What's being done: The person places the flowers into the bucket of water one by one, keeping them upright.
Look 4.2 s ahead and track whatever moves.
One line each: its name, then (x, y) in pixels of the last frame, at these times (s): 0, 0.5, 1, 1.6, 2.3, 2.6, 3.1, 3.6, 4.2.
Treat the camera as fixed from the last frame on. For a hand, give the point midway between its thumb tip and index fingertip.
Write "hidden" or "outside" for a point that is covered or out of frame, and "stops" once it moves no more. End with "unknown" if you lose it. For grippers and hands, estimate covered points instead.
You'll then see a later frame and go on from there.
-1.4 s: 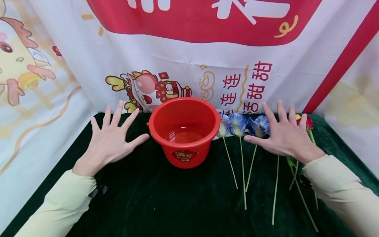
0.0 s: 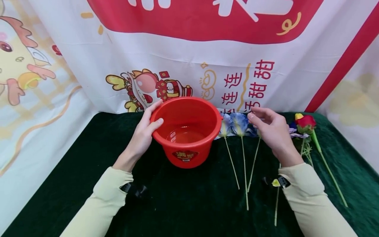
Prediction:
blue iris flower: (242, 142) (242, 142) (242, 142) (242, 142) (242, 142) (242, 141) (241, 136) (240, 126) (246, 120)
right hand: (247, 109) (243, 116) (244, 119) (241, 129) (240, 140) (238, 143) (237, 139) (237, 128) (242, 119)

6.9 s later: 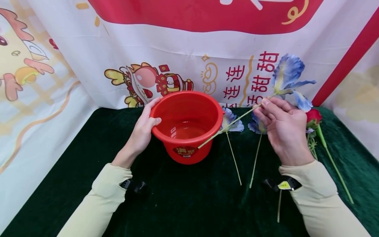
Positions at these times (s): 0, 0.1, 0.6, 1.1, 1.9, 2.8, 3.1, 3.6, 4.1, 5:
blue iris flower: (266, 99) (268, 99) (271, 97) (266, 86) (240, 79) (205, 84) (198, 85) (183, 91) (171, 98) (167, 102)
right hand: (262, 98) (263, 97) (267, 95) (258, 86) (234, 79) (201, 84) (193, 89) (179, 97) (171, 104) (172, 112)

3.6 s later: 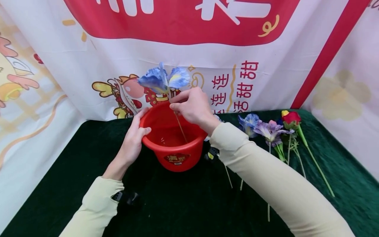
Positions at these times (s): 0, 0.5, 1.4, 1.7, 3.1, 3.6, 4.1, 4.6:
blue iris flower: (171, 99) (160, 107) (156, 110) stops
right hand: (168, 105) (160, 112) (161, 120) (161, 116) (221, 111) (220, 125) (217, 132) (217, 138)

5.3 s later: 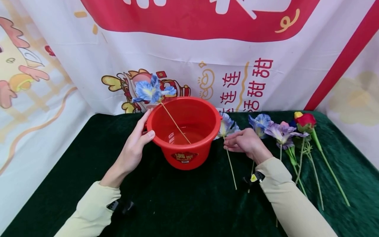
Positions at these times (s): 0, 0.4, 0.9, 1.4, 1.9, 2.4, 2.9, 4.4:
blue iris flower: (226, 141) (225, 136) (224, 129) (224, 125) (227, 121) (231, 116) (229, 103) (188, 83)
right hand: (222, 140) (222, 134) (222, 128) (222, 124) (226, 119) (228, 114) (226, 99) (184, 80)

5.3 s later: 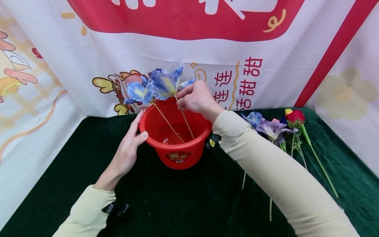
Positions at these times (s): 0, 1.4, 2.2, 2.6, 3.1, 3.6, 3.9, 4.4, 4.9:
blue iris flower: (177, 100) (175, 107) stops
blue iris flower: (253, 124) (253, 124) (253, 124) (253, 124) (253, 124) (253, 124) (253, 124) (248, 137) (244, 131)
right hand: (174, 101) (174, 109) (215, 100) (235, 108) (247, 121) (250, 131) (250, 135) (246, 138) (243, 133)

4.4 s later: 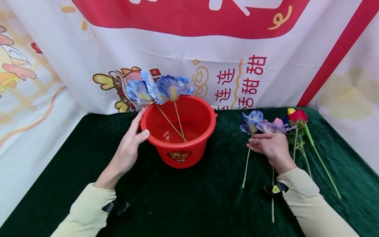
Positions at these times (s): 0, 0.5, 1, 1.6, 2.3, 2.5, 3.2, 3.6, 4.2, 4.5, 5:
blue iris flower: (252, 138) (248, 132) (245, 128) (244, 127) (245, 126) (246, 125) (243, 112) (236, 95) (217, 80) (212, 77) (205, 78)
right hand: (248, 138) (245, 133) (240, 128) (241, 128) (241, 126) (243, 124) (239, 108) (231, 91) (214, 75) (210, 72) (201, 75)

